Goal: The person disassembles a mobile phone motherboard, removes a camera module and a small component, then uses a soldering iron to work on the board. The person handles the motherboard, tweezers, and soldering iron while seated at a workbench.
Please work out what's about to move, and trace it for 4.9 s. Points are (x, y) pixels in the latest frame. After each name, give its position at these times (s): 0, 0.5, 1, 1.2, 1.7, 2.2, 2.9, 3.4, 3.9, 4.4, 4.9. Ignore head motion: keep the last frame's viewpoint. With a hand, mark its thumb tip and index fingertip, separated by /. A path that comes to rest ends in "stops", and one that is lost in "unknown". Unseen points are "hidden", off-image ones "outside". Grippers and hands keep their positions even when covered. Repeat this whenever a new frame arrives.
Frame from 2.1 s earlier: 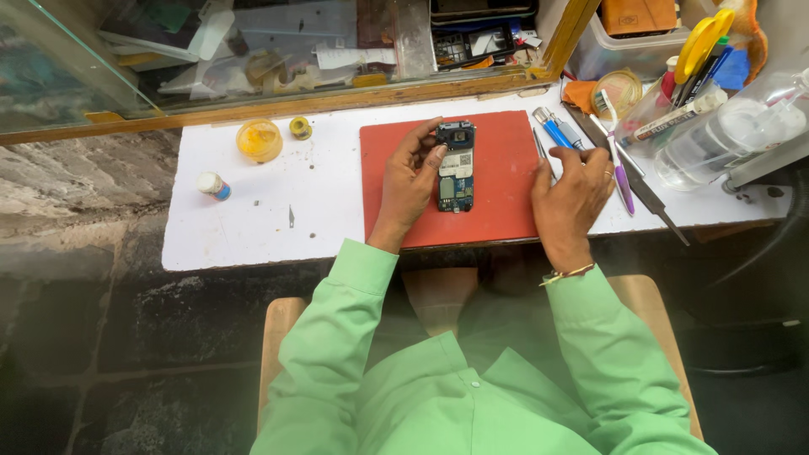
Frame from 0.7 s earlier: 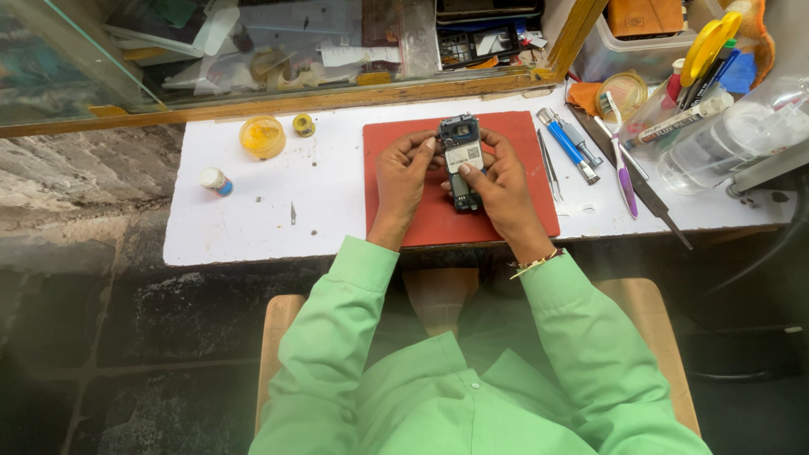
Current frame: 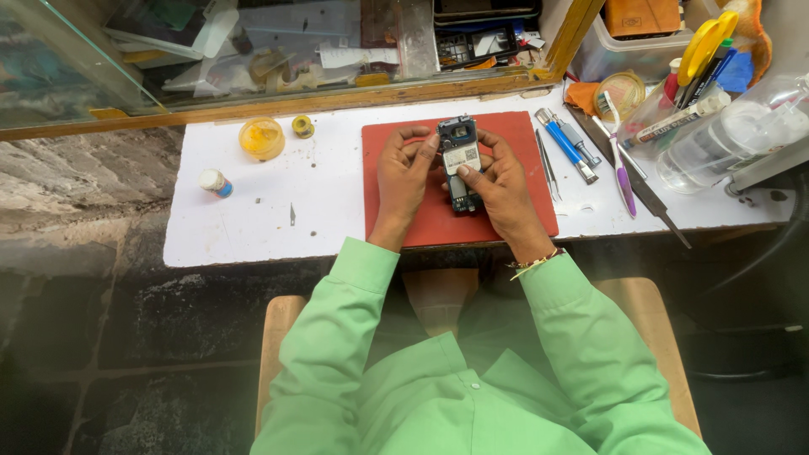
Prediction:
blue phone motherboard: (463, 166) (464, 165) (453, 166) stops
metal tweezers: (547, 164) (547, 164) (536, 158) (537, 164) (515, 170) (476, 180) (462, 179) (481, 175) (487, 169) (492, 161) (493, 159)
black plastic camera module cover: (458, 133) (461, 133) (449, 133) (448, 138) (449, 138) (446, 135) stops
left hand: (434, 139)/(430, 134) (455, 152)/(457, 146) (446, 157)/(447, 141) (445, 164)/(444, 142) (446, 163)/(446, 144) (443, 160)/(446, 142) (440, 161)/(443, 140) (442, 161)/(445, 141) (423, 152)/(439, 141) (413, 151)/(434, 138) (414, 157)/(434, 140)
right hand: (461, 169)/(469, 133) (466, 167)/(478, 137) (536, 177)/(544, 167) (544, 185)/(549, 173) (513, 171)/(515, 159) (467, 174)/(472, 165) (455, 175)/(459, 168) (469, 169)/(481, 162) (474, 164)/(488, 157) (479, 158)/(494, 152) (479, 156)/(492, 151)

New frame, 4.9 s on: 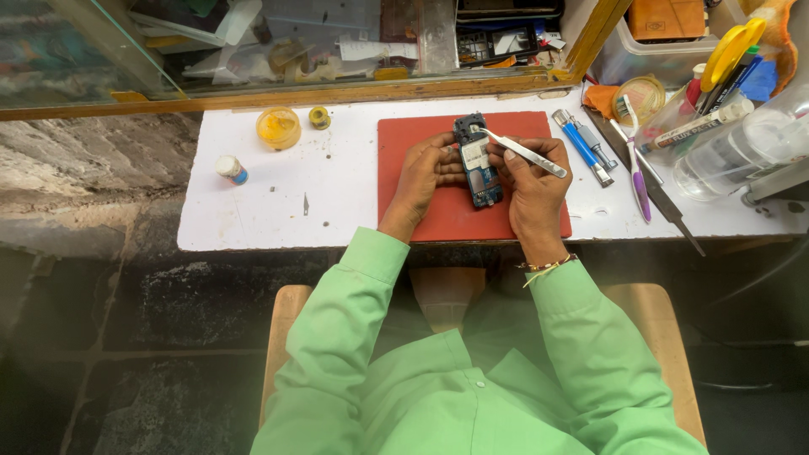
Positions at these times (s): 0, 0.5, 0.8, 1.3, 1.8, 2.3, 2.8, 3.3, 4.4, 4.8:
blue phone motherboard: (478, 162) (478, 161) (480, 157) (480, 158) (486, 162) (482, 162) (478, 168) (471, 167) (442, 164) (435, 168)
metal tweezers: (525, 153) (524, 154) (541, 156) (536, 155) (550, 147) (576, 156) (521, 163) (517, 171) (454, 257) (512, 227)
left hand: (441, 150)/(461, 133) (459, 141)/(468, 132) (470, 143)/(472, 127) (470, 142)/(475, 127) (477, 144)/(483, 129) (472, 149)/(473, 129) (474, 157)/(472, 130) (475, 165)/(473, 130) (411, 129)/(451, 127) (404, 134)/(449, 123)
right hand: (509, 150)/(522, 145) (508, 152)/(522, 145) (523, 149)/(538, 145) (519, 149)/(535, 143) (537, 149)/(552, 139) (551, 164)/(562, 156) (487, 161)/(501, 152) (479, 179)/(496, 172) (434, 241)/(442, 234) (572, 166)/(577, 148)

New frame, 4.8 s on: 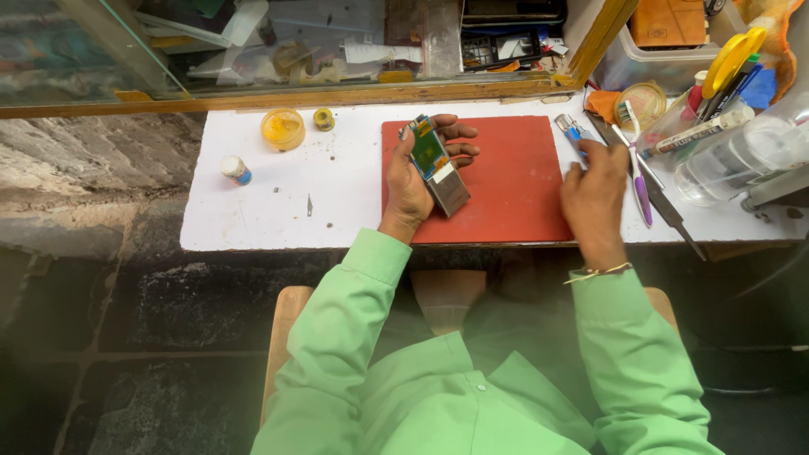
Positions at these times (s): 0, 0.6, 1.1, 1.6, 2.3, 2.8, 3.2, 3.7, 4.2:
blue phone motherboard: (437, 164) (454, 163) (482, 153) (478, 160) (476, 160) (489, 143) (477, 154) (471, 155) (468, 156)
metal tweezers: (515, 221) (593, 181) stops
left hand: (407, 130)/(451, 120) (413, 133)/(456, 131) (439, 135)/(449, 131) (444, 136)/(449, 137) (440, 135)/(451, 135) (456, 143)/(463, 142) (445, 144)/(454, 143) (442, 145)/(451, 151) (437, 146)/(444, 156)
right hand: (575, 162)/(580, 144) (464, 208)/(480, 161) (503, 165)/(481, 142) (491, 172)/(474, 151) (495, 169)/(475, 147) (476, 178)/(495, 133) (462, 189)/(478, 147) (460, 194)/(470, 150) (458, 193)/(466, 151)

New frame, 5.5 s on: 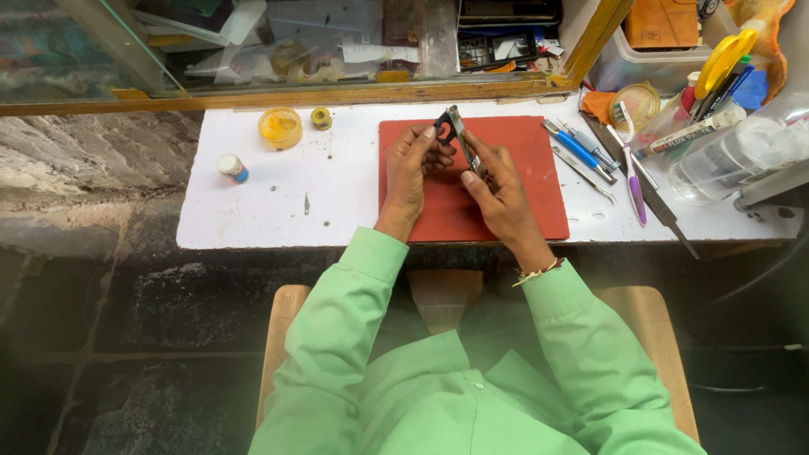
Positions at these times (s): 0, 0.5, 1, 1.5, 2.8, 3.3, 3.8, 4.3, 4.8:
blue phone motherboard: (466, 142) (480, 149) (489, 148) (490, 146) (462, 165) (459, 170) stops
black plastic camera module cover: (444, 128) (445, 128) (434, 127) (417, 123) (301, 166) stops
left hand: (428, 130)/(438, 135) (428, 128)/(436, 139) (419, 126)/(428, 136) (416, 130)/(417, 135) (381, 187)/(364, 168) (441, 137)/(440, 136) (437, 141)/(432, 135) (430, 168)/(433, 157) (417, 157)/(431, 156)
right hand: (465, 176)/(467, 135) (496, 160)/(481, 134) (510, 153)/(486, 135) (507, 153)/(490, 135) (479, 175)/(476, 149) (477, 178)/(474, 155) (473, 182)/(469, 159) (478, 177)/(475, 156) (483, 177)/(479, 155)

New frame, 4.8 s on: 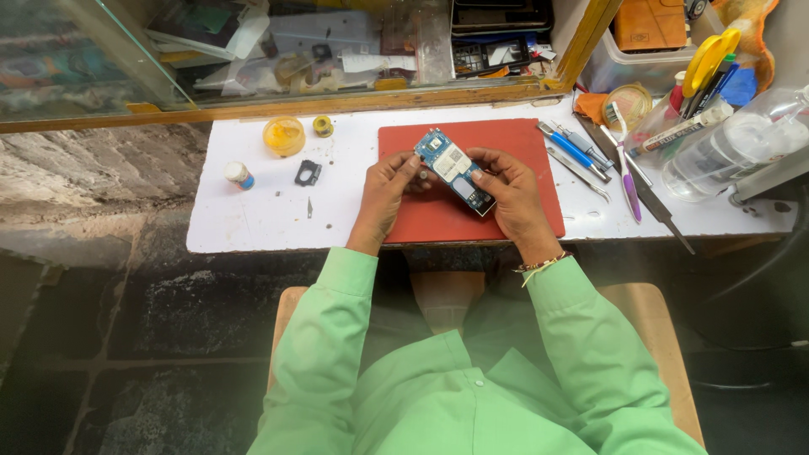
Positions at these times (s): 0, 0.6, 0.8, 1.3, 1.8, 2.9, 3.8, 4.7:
blue phone motherboard: (455, 171) (456, 172) (458, 171) (458, 173) (460, 99) (449, 41) stops
tiny metallic phone component: (452, 137) (452, 137) (452, 137) (452, 137) (452, 137) (426, 25) stops
left hand: (415, 159)/(428, 158) (413, 155)/(425, 150) (426, 170)/(424, 143) (428, 167)/(429, 141) (438, 105)/(433, 92) (431, 38)/(426, 33) (426, 35)/(425, 37) (426, 46)/(427, 39)
right hand: (475, 174)/(471, 155) (473, 177)/(470, 155) (474, 178)/(472, 154) (473, 176)/(482, 155) (468, 106)/(470, 94) (447, 54)/(452, 40) (440, 58)/(453, 40) (443, 64)/(457, 40)

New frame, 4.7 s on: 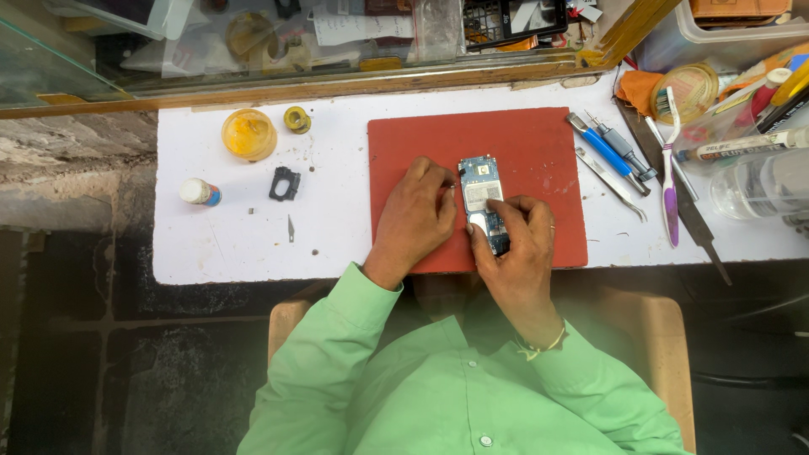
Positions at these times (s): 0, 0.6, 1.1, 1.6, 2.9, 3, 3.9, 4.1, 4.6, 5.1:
blue phone motherboard: (483, 203) (476, 220) (479, 224) (472, 227) (484, 227) (484, 227) (483, 230) (485, 230) (485, 228) (473, 239)
tiny metallic phone component: (453, 187) (450, 196) (447, 204) (446, 222) (459, 210) (456, 206) (449, 204) (452, 209) (452, 205) (447, 217)
left hand: (449, 194)/(450, 183) (449, 208)/(446, 202) (441, 209)/(442, 198) (440, 229)/(431, 205) (455, 218)/(455, 195) (453, 214)/(454, 194) (442, 209)/(449, 198) (444, 215)/(450, 203) (445, 212)/(452, 201) (443, 219)/(453, 213)
right hand: (472, 229)/(493, 201) (470, 235)/(513, 178) (485, 233)/(503, 192) (478, 238)/(489, 197) (492, 238)/(502, 201) (491, 238)/(503, 201) (489, 241)/(504, 205) (490, 240)/(505, 205) (493, 239)/(504, 204) (478, 249)/(493, 216)

